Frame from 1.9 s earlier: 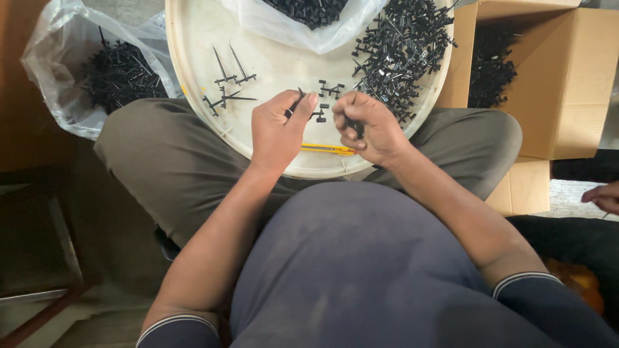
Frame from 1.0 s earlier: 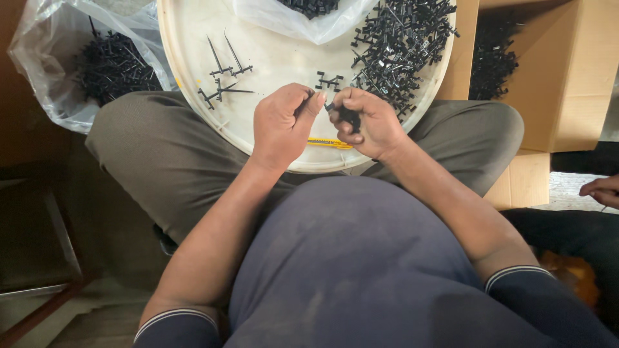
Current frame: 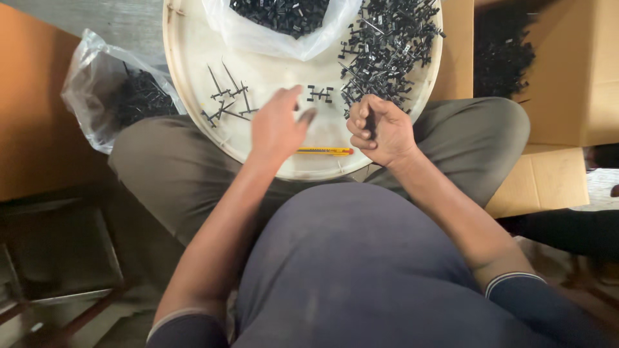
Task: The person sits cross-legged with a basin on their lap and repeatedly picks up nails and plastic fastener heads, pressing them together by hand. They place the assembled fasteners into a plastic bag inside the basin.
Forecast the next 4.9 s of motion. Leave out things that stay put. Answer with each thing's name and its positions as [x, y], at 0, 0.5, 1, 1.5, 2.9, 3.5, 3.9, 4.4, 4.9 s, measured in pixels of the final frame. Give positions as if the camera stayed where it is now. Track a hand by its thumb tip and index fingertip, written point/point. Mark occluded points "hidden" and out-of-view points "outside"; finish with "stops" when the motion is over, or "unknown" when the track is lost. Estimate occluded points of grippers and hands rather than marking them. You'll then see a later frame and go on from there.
black plastic spiked sprue: [319, 94] [321, 114] [333, 126] [324, 123] [321, 124] [280, 116] [225, 85] hidden hidden
handful of small black plastic pieces: [371, 123] [369, 114] hidden hidden [344, 135] [355, 127] [353, 39] hidden hidden
left hand: [311, 108]/[298, 87] [319, 100]/[315, 103] [330, 124]/[323, 123] [320, 116]/[313, 118] [320, 111]/[308, 123] [274, 91]/[276, 111] [228, 74]/[231, 74] [279, 87]/[274, 85] [311, 148]/[322, 139]
right hand: [376, 100]/[368, 114] [348, 113]/[346, 107] [338, 99]/[339, 111] [332, 117]/[334, 128] [336, 114]/[333, 127] [335, 128]/[340, 130] [343, 18]/[336, 17] [380, 50]/[374, 38] [362, 125]/[376, 121]

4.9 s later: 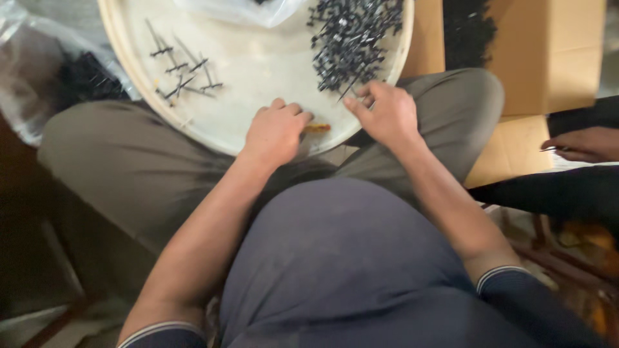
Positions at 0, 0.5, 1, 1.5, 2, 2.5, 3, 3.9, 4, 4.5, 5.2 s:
yellow utility knife: [309, 127] [264, 134] [270, 119] stops
black plastic spiked sprue: hidden hidden hidden [331, 65] [315, 38] [321, 49] [310, 25] [306, 49] [309, 50] [314, 41] [204, 35]
handful of small black plastic pieces: hidden hidden hidden hidden hidden hidden hidden hidden hidden [342, 58] [358, 32]
left hand: [294, 131]/[305, 120] [260, 119]/[265, 106] [301, 99]/[293, 69] [317, 75]/[319, 58] [309, 49]/[304, 49] [317, 51]/[312, 47] [306, 32]/[302, 28] [302, 31]/[292, 41] [307, 30]/[299, 42] [313, 33]/[301, 41] [218, 37]/[202, 32]
right hand: [349, 102]/[363, 97] [353, 91]/[362, 96] [346, 91]/[355, 94] [341, 68]/[355, 69] [345, 23]/[334, 31] [333, 55]/[331, 51] [346, 35]/[337, 38] [334, 46]/[327, 38] [324, 55]/[323, 48] [344, 36]/[337, 43] [368, 17]/[359, 12]

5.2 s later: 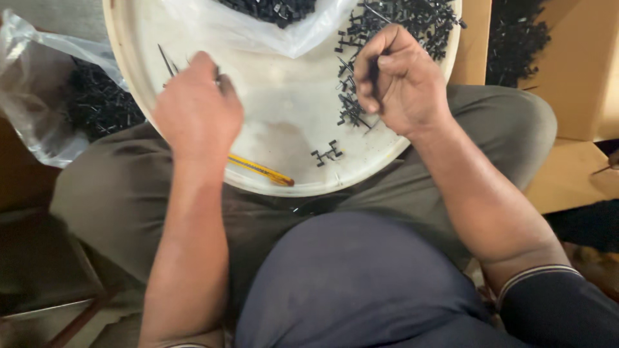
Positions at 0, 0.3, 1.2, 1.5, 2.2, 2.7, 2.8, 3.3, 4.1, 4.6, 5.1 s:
black plastic spiked sprue: [217, 75] [209, 63] stops
black plastic spiked sprue: [327, 154] [327, 154] [310, 100] [308, 110] [311, 97] [314, 99] [304, 107] [310, 94] [328, 113] [296, 108] [193, 75]
handful of small black plastic pieces: [374, 73] [374, 70] [350, 91] [343, 97] [338, 106] [337, 102] [336, 101] [334, 97] [342, 107] [365, 88] [390, 67]
left hand: [231, 75]/[215, 70] [280, 114]/[272, 88] [299, 88]/[300, 91] [298, 93]/[298, 96] [306, 95]/[298, 95] [307, 96]/[298, 99] [297, 88]/[287, 100] [298, 76]/[289, 92] [323, 101]/[306, 110] [293, 84]/[282, 105] [206, 69]/[187, 69]
right hand: [385, 59]/[376, 53] [380, 43]/[369, 55] [327, 92]/[325, 83] [319, 105]/[322, 98] [336, 86]/[328, 93] [315, 100]/[320, 108] [311, 109]/[321, 110] [334, 78]/[325, 78] [333, 77]/[331, 93] [308, 115]/[322, 116] [387, 44]/[385, 46]

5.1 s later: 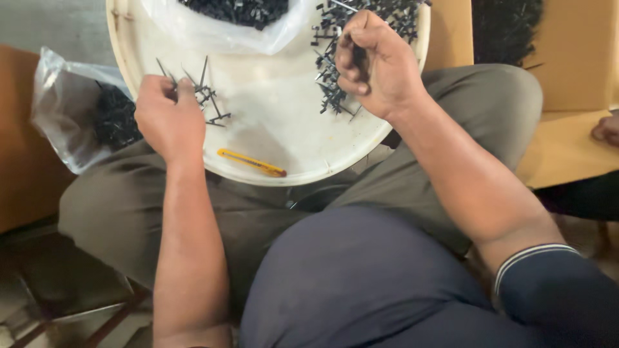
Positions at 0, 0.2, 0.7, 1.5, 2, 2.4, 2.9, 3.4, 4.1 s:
black plastic spiked sprue: hidden hidden hidden [278, 108] [268, 102] [265, 81] [281, 85] [297, 102] [299, 95]
black plastic spiked sprue: hidden hidden hidden [329, 114] [329, 114] [297, 99] [320, 118] [305, 129] [305, 129]
handful of small black plastic pieces: [360, 58] [347, 59] hidden hidden hidden hidden hidden hidden hidden
left hand: [191, 83]/[173, 85] [226, 92]/[184, 67] [300, 80]/[295, 82] [271, 108]/[267, 100] [261, 84]/[266, 81] [256, 80]/[262, 73] [270, 90]/[276, 86] [286, 105]/[285, 102] [294, 101]/[290, 102]
right hand: [353, 35]/[351, 38] [353, 38]/[343, 39] [308, 22]/[299, 46] [323, 34]/[324, 48] [323, 80]/[320, 85] [307, 101]/[307, 109] [317, 104]/[334, 105] [309, 91]/[316, 94] [304, 110]/[311, 112]

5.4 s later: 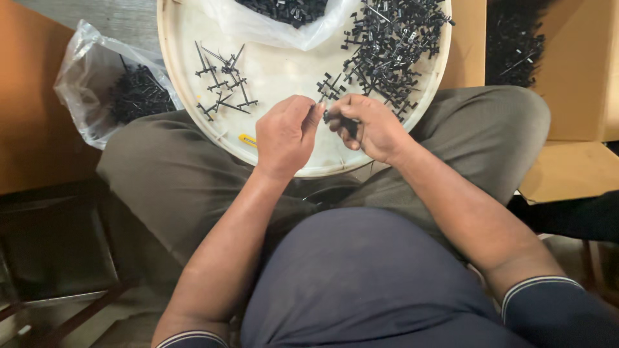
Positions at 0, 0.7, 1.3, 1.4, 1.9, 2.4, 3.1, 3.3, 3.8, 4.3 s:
black plastic spiked sprue: [324, 112] [306, 119] [223, 90] hidden hidden hidden hidden hidden hidden hidden
black plastic spiked sprue: hidden hidden [318, 104] [318, 104] [310, 101] [316, 107] [327, 108] [327, 110] [299, 102] [336, 111]
handful of small black plastic pieces: [349, 127] [356, 119] [363, 113] [363, 118] [363, 98] [361, 107] [359, 118] [358, 117] [356, 112] hidden
left hand: [322, 104]/[312, 110] [300, 101]/[297, 117] [244, 77]/[215, 67] [262, 84]/[226, 67] [320, 96]/[314, 92] [305, 93]/[307, 95] [322, 104]/[318, 102] [321, 107]/[317, 105] [294, 86]/[289, 108] [337, 107]/[324, 114]
right hand: [342, 106]/[338, 114] [318, 131]/[327, 127] [357, 93]/[360, 96] [355, 93]/[357, 96] [372, 84]/[365, 86] [344, 95]/[341, 96] [355, 95]/[352, 105] [335, 106]/[336, 116] [344, 94]/[343, 98] [336, 99]/[342, 111]

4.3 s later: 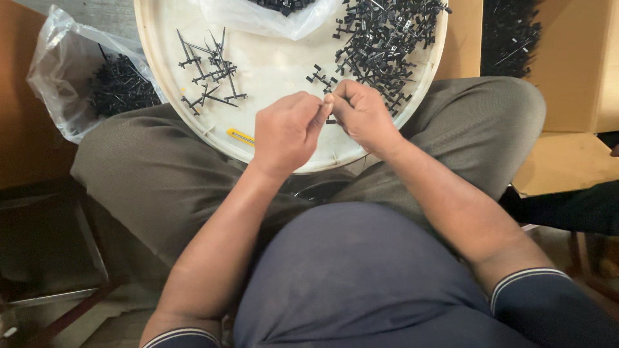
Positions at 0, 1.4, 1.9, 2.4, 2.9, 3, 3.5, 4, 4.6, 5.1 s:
black plastic spiked sprue: [328, 109] [243, 91] stops
black plastic spiked sprue: [322, 109] [322, 109] [310, 102] [325, 117] [315, 98] [313, 92] [301, 113] [304, 118] [313, 107] [331, 113]
handful of small black plastic pieces: hidden [377, 78] [369, 84] [360, 95] [351, 106] [347, 110] hidden hidden [351, 116] hidden
left hand: [329, 105]/[316, 112] [313, 107]/[300, 85] [309, 97]/[307, 91] [320, 106]/[318, 109] [311, 98]/[307, 97] [306, 89]/[301, 89] [298, 89]/[294, 104] [303, 92]/[297, 109] [307, 91]/[299, 111] [330, 112]/[311, 120]
right hand: [329, 96]/[335, 108] [389, 51]/[382, 61] [367, 60]/[364, 75] [327, 102]/[333, 107] [345, 77]/[346, 91] [339, 85]/[337, 95] [311, 118]/[327, 117] [317, 119]/[330, 117] [337, 96]/[334, 93] [326, 91]/[333, 106]

